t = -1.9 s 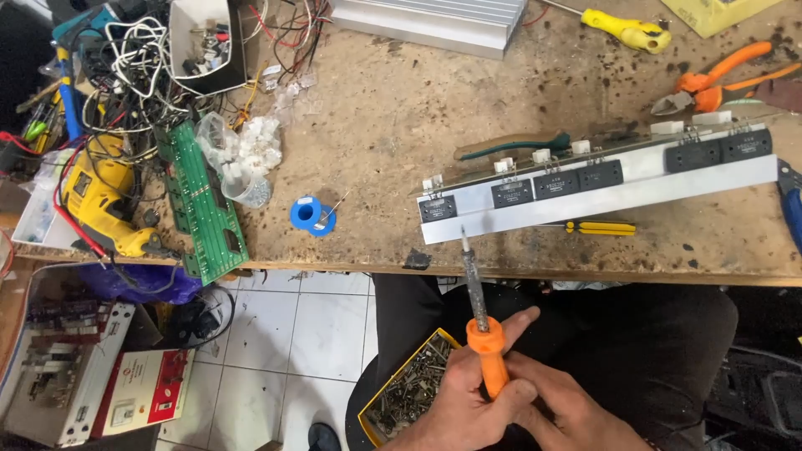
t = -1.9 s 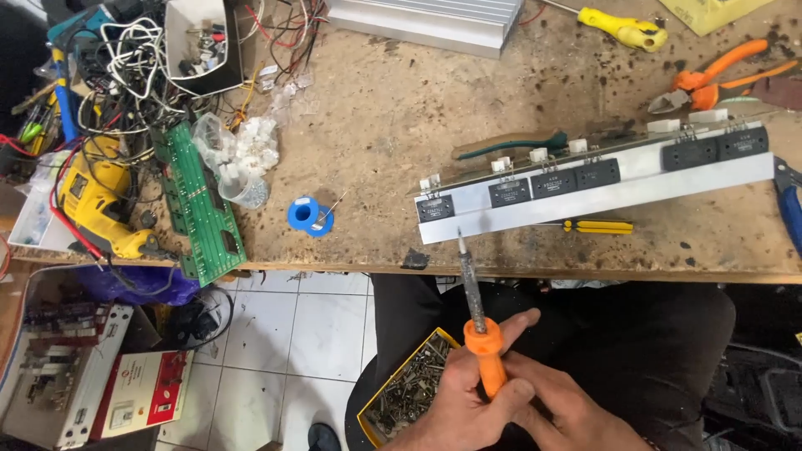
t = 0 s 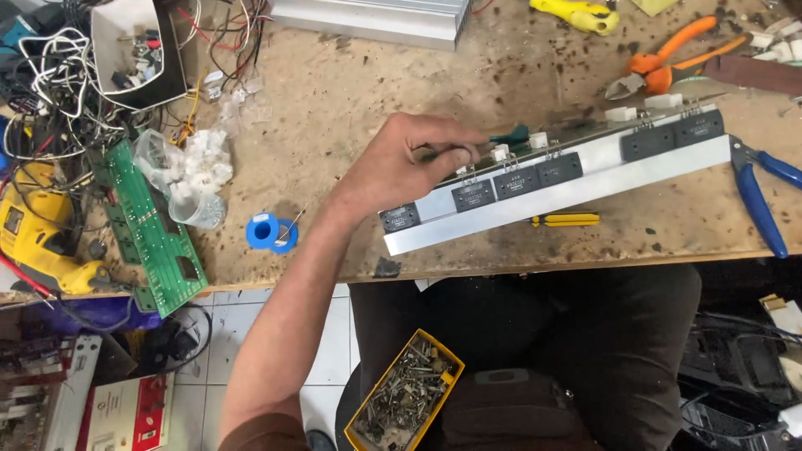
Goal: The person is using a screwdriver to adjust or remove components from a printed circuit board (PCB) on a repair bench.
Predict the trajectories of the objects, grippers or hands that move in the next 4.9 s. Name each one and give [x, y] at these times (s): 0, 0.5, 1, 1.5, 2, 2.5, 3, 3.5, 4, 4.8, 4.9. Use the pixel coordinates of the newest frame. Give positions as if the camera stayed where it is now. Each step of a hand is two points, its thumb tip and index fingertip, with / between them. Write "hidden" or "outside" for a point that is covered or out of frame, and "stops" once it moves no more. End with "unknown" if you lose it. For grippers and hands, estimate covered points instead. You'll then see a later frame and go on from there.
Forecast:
circuit board with black transistors on an aluminium bar: [558, 174] [555, 174] [556, 173] [553, 171] [548, 166] [521, 176] [515, 178] [526, 177] [516, 189] [549, 168] [549, 169]
thin yellow and black screwdriver: [546, 220] [546, 220] [546, 220] [565, 235] [724, 186] [550, 101] [565, 111] [584, 140] [559, 138] [575, 125] [578, 134]

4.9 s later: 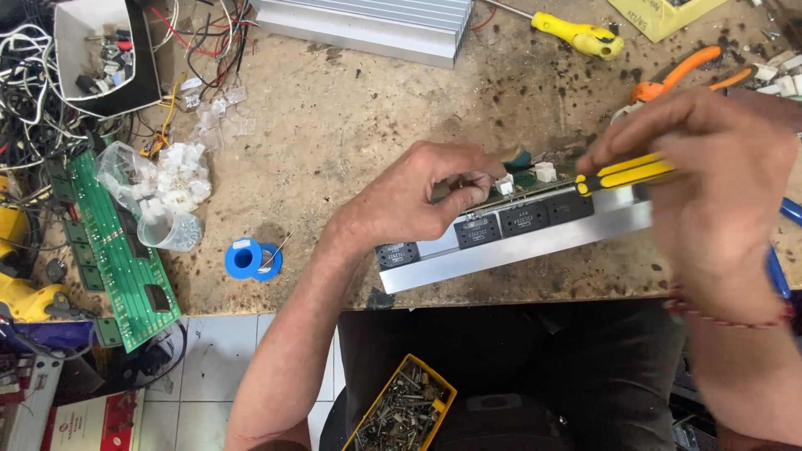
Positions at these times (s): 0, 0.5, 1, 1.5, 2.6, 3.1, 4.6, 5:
thin yellow and black screwdriver: [599, 180] [596, 207] [596, 211] [593, 213] [604, 218] [605, 212] [614, 233] [624, 230]
left hand: [485, 194]/[505, 180] [487, 194]/[506, 190] [470, 202]/[499, 192] [472, 241]/[495, 194] [480, 243]/[497, 192] stops
right hand: [648, 154]/[627, 148] [582, 222]/[579, 189] [591, 222]/[582, 190] [594, 219]/[584, 194] [602, 228]/[593, 201] [587, 227]/[584, 204] [592, 243]/[595, 220] [607, 223]/[594, 213]

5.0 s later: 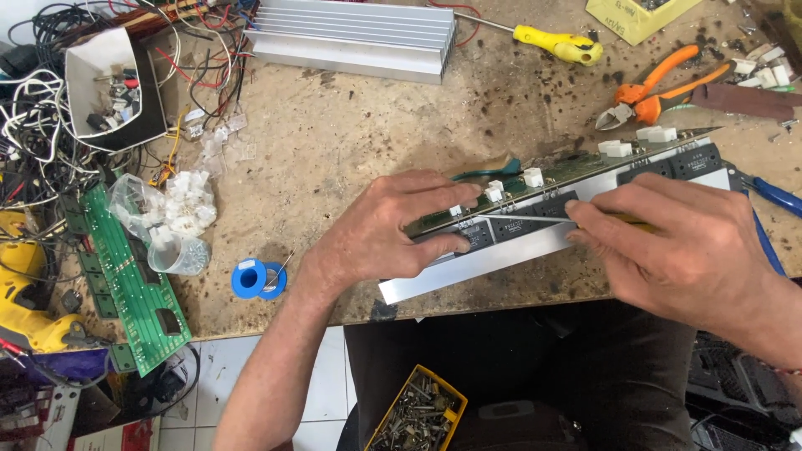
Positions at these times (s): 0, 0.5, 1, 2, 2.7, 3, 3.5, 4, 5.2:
circuit board with black transistors on an aluminium bar: [555, 210] [551, 210] [533, 221] [519, 227] [500, 232] [546, 222] [554, 211] stops
thin yellow and black screwdriver: [595, 223] [592, 230] [567, 213] [522, 215] [547, 213] [559, 211] [580, 210] [578, 210] [577, 201]
right hand: [589, 218]/[575, 210] [580, 230]/[566, 216] [594, 198]/[579, 197] [585, 204]/[624, 232] [557, 218]/[587, 221] [583, 203]/[650, 225] [582, 211]/[582, 206] [568, 214]/[564, 205] [553, 213]/[563, 222]

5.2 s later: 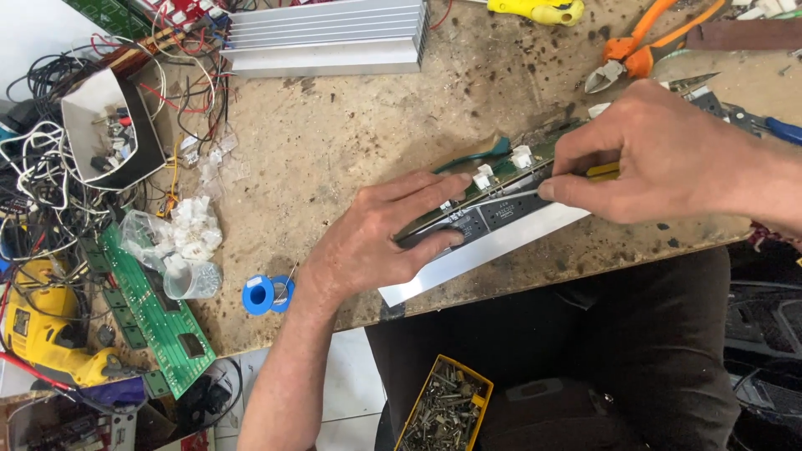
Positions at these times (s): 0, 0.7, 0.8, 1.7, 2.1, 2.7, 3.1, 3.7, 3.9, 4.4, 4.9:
thin yellow and black screwdriver: [570, 177] [567, 177] [569, 177] [552, 196] [557, 192] [567, 194] [552, 190] [550, 184] [543, 183] [549, 187] [554, 190]
left hand: [463, 239]/[467, 186] [462, 238]/[467, 177] [463, 239]/[468, 179] [466, 238]/[470, 173] [463, 236]/[467, 166] [464, 238]/[465, 164] [464, 237]/[469, 162] [463, 239]/[464, 161] [462, 239]/[465, 161] [465, 241]/[467, 160] [468, 240]/[472, 160]
right hand: [545, 193]/[559, 201] [546, 193]/[563, 205] [546, 193]/[566, 207] [553, 197]/[586, 203] [548, 192]/[581, 195] [544, 206]/[572, 213] [546, 195]/[564, 218] [548, 188]/[566, 188] [565, 177]/[554, 185] [556, 175]/[572, 192] [547, 184]/[572, 196]

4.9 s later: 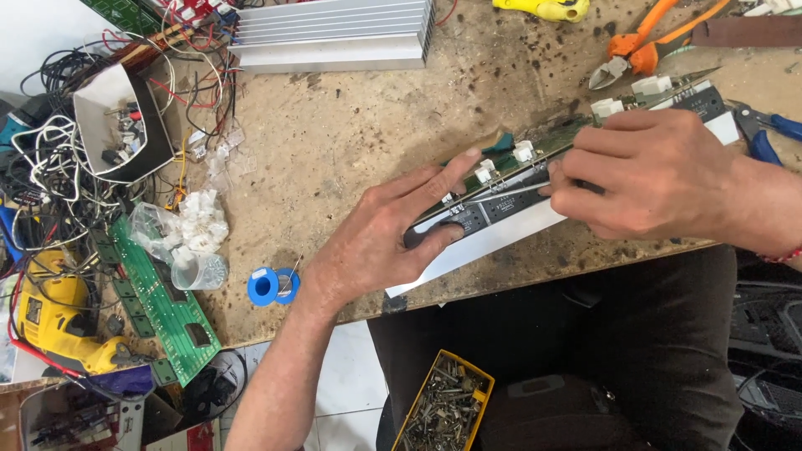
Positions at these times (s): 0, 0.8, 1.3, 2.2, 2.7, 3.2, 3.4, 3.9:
thin yellow and black screwdriver: [554, 183] [583, 201] [557, 201] [560, 204] [563, 203] [581, 208] [576, 208] [560, 208]
left hand: [468, 232]/[472, 152] [465, 234]/[461, 157] [462, 235]/[455, 161] [462, 235]/[451, 154] [462, 236]/[455, 164] stops
right hand: [547, 177]/[572, 189] [556, 197]/[595, 209] [548, 199]/[570, 209] [542, 201]/[565, 205] [541, 200]/[561, 205] [551, 215]/[557, 198] [552, 208]/[562, 207] [542, 207]/[562, 216]

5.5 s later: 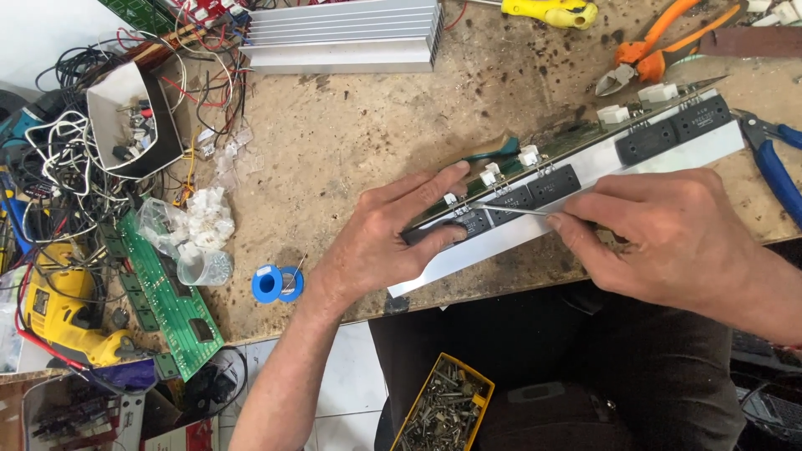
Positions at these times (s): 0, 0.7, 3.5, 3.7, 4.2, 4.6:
circuit board with black transistors on an aluminium bar: [560, 185] [557, 193] [553, 196] [552, 197] [550, 196] [542, 191]
thin yellow and black screwdriver: [566, 217] [629, 241] [633, 230] [631, 231] [662, 208] [591, 187]
right hand: [553, 215]/[567, 217] [619, 246]/[611, 241] [698, 258]/[692, 254] [638, 245]/[646, 214] [673, 218]/[631, 196] [612, 201]/[569, 187]

